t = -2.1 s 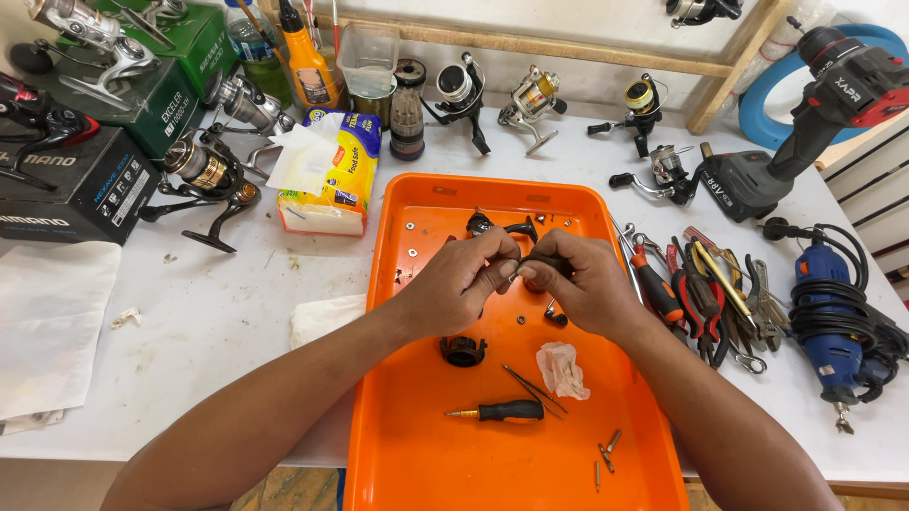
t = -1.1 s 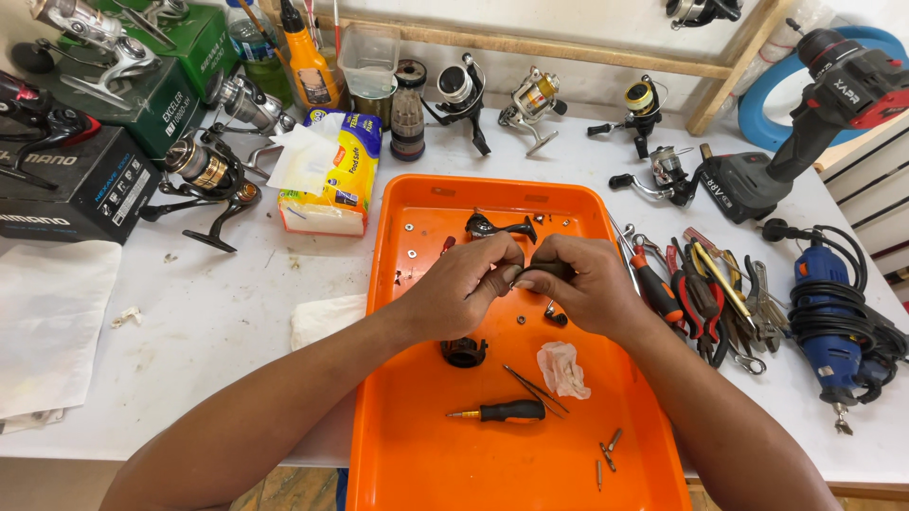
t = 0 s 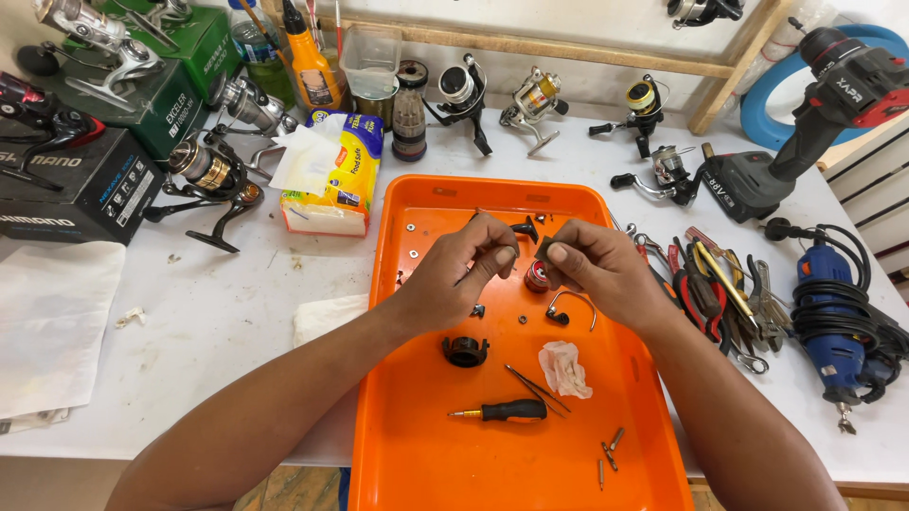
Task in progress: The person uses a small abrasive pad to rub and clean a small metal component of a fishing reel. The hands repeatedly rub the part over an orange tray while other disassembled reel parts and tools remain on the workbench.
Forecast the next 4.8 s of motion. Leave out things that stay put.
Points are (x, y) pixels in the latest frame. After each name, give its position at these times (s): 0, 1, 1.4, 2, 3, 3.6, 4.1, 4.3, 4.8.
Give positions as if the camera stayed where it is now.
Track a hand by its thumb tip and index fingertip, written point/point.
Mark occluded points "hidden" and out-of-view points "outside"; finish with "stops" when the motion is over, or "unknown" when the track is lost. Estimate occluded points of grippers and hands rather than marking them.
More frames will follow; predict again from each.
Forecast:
dark abrasive strip: (545, 250) (534, 320) (534, 320) (534, 320) (527, 318) (550, 285) (546, 286) (532, 253) (542, 254)
small thin metal reel part: (508, 250) (528, 259) (529, 268) (532, 266) (514, 252) (519, 257) (525, 266) (509, 240) (513, 243)
left hand: (506, 248)/(514, 249) (515, 260)/(519, 260) (521, 272)/(528, 274) (521, 274)/(524, 270) (511, 253)/(514, 248) (514, 259)/(512, 257) (518, 270)/(518, 267) (503, 246)/(504, 242) (507, 250)/(507, 245)
right hand: (549, 250)/(544, 267) (539, 264)/(528, 258) (535, 272)/(526, 265) (551, 260)/(531, 262) (529, 318)/(534, 307) (537, 281)/(533, 273) (529, 287)/(530, 272) (548, 267)/(539, 255) (569, 257)/(566, 258)

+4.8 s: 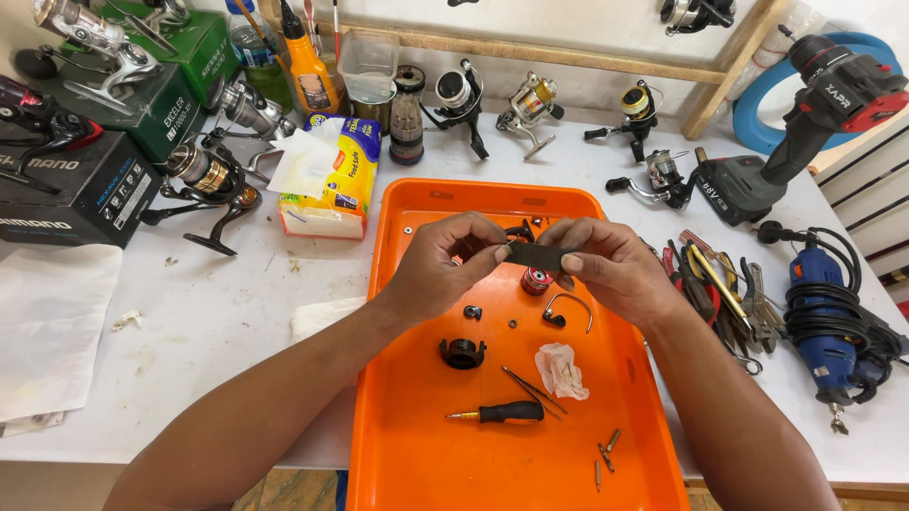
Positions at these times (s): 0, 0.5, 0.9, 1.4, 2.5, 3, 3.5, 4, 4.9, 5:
dark abrasive strip: (538, 257) (567, 272) (549, 260) (549, 263) (544, 278) (528, 270) (522, 263) (553, 252) (547, 284) (545, 280)
small thin metal reel part: (510, 246) (520, 262) (516, 265) (523, 264) (521, 270) (519, 268) (517, 265) (507, 243) (517, 277) (517, 275)
left hand: (505, 253)/(505, 248) (516, 270)/(514, 270) (512, 269)/(504, 274) (515, 267)/(515, 267) (517, 270)/(513, 277) (516, 268)/(509, 275) (513, 265)/(506, 274) (496, 245)/(504, 252) (515, 271)/(506, 279) (515, 272)/(507, 279)
right hand: (565, 260)/(562, 261) (585, 256)/(603, 258) (531, 280)/(535, 269) (527, 267)/(529, 259) (523, 269)/(522, 272) (525, 268)/(522, 272) (520, 268)/(516, 267) (539, 252)/(538, 247) (519, 287)/(525, 292) (521, 286)/(523, 284)

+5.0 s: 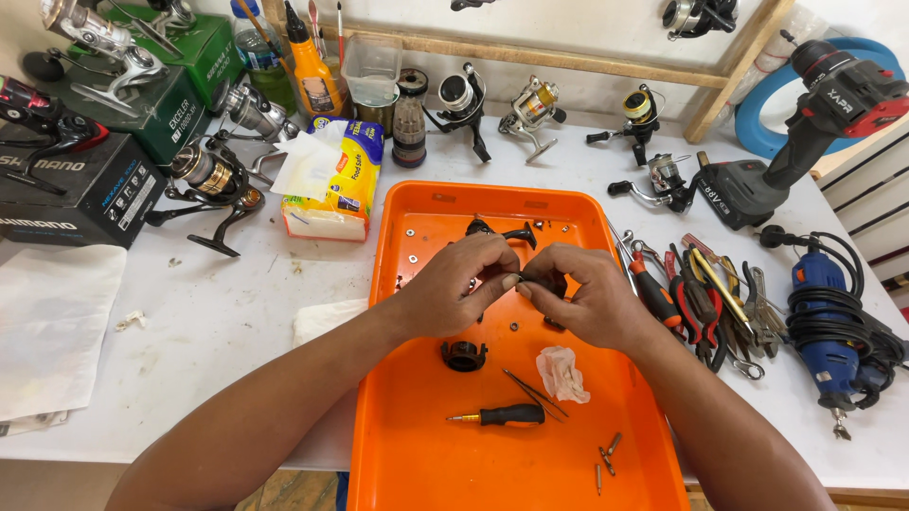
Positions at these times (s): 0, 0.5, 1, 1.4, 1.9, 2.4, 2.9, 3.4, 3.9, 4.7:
dark abrasive strip: (547, 282) (545, 285) (547, 284) (546, 286) (540, 283) (536, 283) (538, 282) (527, 283) (529, 280) (519, 256)
small thin metal reel part: (518, 278) (515, 276) (516, 277) (516, 281) (517, 280) (515, 283) (516, 283) (514, 276) (509, 264) (498, 245)
left hand: (517, 274)/(508, 281) (515, 272)/(503, 279) (513, 274)/(503, 278) (515, 278)/(502, 283) (515, 277)/(503, 281) (514, 283)/(502, 286) (515, 280)/(504, 285) (514, 274)/(506, 280) (502, 259)/(502, 266) (491, 242)/(491, 248)
right hand: (522, 289)/(524, 286) (519, 289)/(526, 287) (520, 288)/(524, 287) (519, 291)/(523, 289) (522, 294)/(523, 288) (521, 292)/(518, 286) (524, 293)/(523, 287) (522, 302)/(516, 284) (535, 287)/(525, 268) (530, 271)/(518, 266)

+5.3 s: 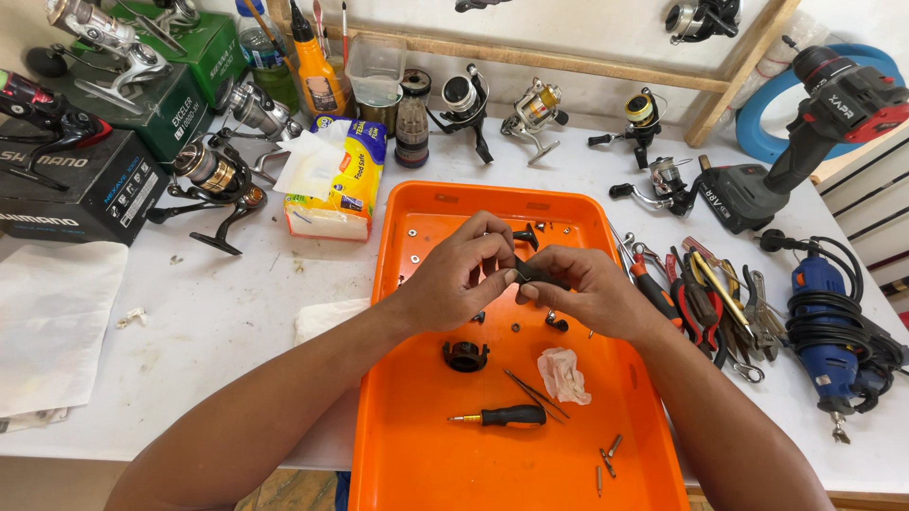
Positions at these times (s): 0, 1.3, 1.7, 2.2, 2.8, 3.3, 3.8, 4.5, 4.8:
dark abrasive strip: (534, 275) (524, 288) (532, 291) (524, 286) (524, 287) (523, 291) (525, 288) (522, 299) (520, 302)
small thin metal reel part: (516, 274) (510, 285) (514, 288) (508, 283) (509, 283) (512, 286) (511, 286) (515, 295) (519, 295)
left hand: (512, 274)/(504, 275) (507, 281)/(499, 281) (510, 285)/(499, 287) (505, 279)/(496, 280) (505, 280)/(500, 283) (507, 284)/(500, 285) (508, 284)/(500, 286) (510, 292)/(506, 294) (514, 296)/(513, 298)
right hand: (524, 293)/(515, 281) (518, 300)/(512, 289) (523, 297)/(521, 294) (516, 294)/(516, 287) (518, 294)/(519, 292) (522, 297)/(528, 300) (519, 293)/(516, 288) (518, 304)/(528, 308) (518, 318)/(531, 322)

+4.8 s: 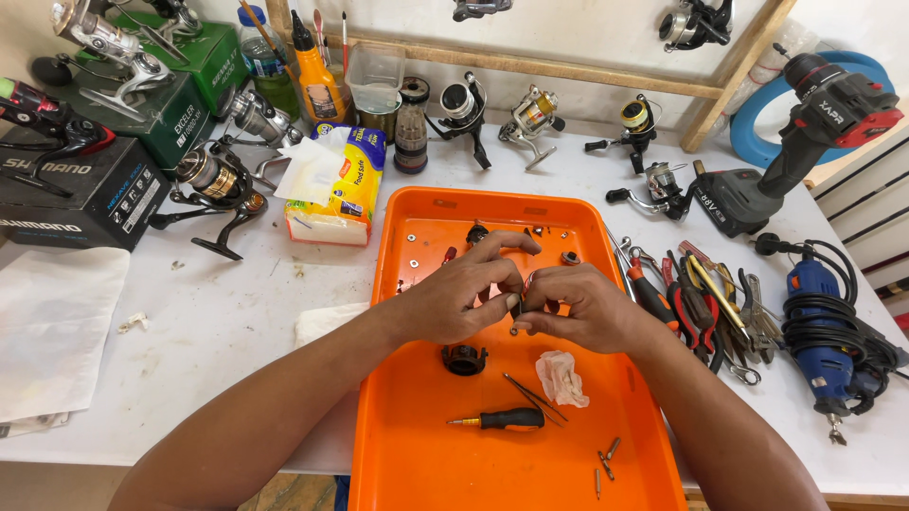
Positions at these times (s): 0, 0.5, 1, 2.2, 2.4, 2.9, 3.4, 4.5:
dark abrasive strip: (518, 305) (521, 266) (526, 282) (512, 279) (512, 275) (512, 282) (511, 296) (520, 279)
small thin metal reel part: (517, 298) (508, 282) (510, 289) (507, 286) (505, 285) (507, 288) (507, 298) (507, 278)
left hand: (513, 299)/(512, 301) (505, 285)/(498, 285) (505, 287)/(496, 294) (504, 282)/(499, 296) (501, 280)/(499, 294) (506, 283)/(504, 298) (504, 293)/(502, 306) (500, 275)/(503, 283)
right hand: (517, 321)/(530, 325) (529, 282)/(519, 274) (515, 296)/(515, 282) (517, 286)/(515, 285) (517, 286)/(521, 286) (516, 292)/(517, 293) (514, 304)/(516, 304) (520, 290)/(522, 284)

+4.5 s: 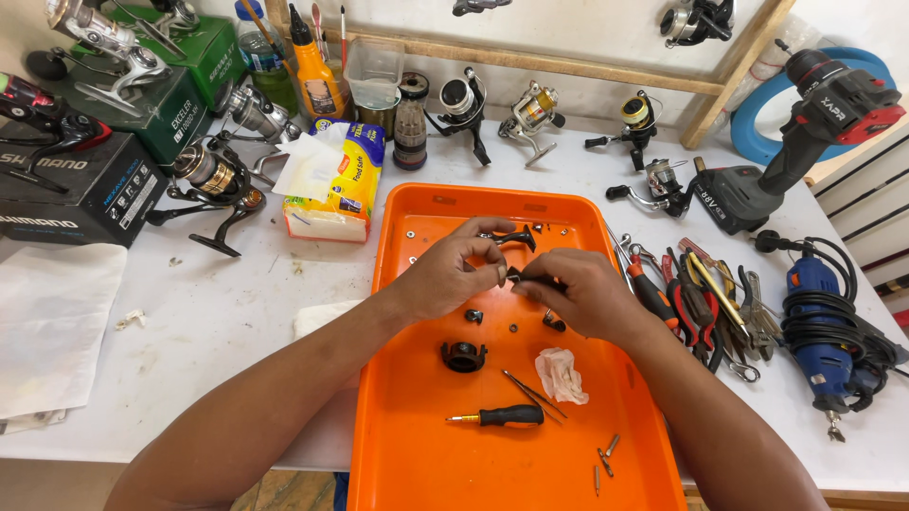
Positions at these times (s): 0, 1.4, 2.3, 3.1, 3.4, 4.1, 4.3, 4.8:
dark abrasive strip: (520, 277) (522, 281) (541, 275) (539, 276) (549, 262) (540, 286) (542, 296) (520, 285)
left hand: (500, 273)/(502, 281) (504, 281)/(501, 279) (506, 272)/(509, 266) (501, 266)/(501, 264) (506, 278)/(512, 266) (517, 280)/(517, 278) (516, 283)/(517, 282) (506, 282)/(510, 281)
right hand: (520, 287)/(522, 282) (521, 281)/(523, 281) (532, 280)/(512, 256) (515, 290)/(513, 281) (528, 280)/(524, 272) (540, 275)/(520, 245) (535, 272)/(526, 260) (530, 281)/(513, 251)

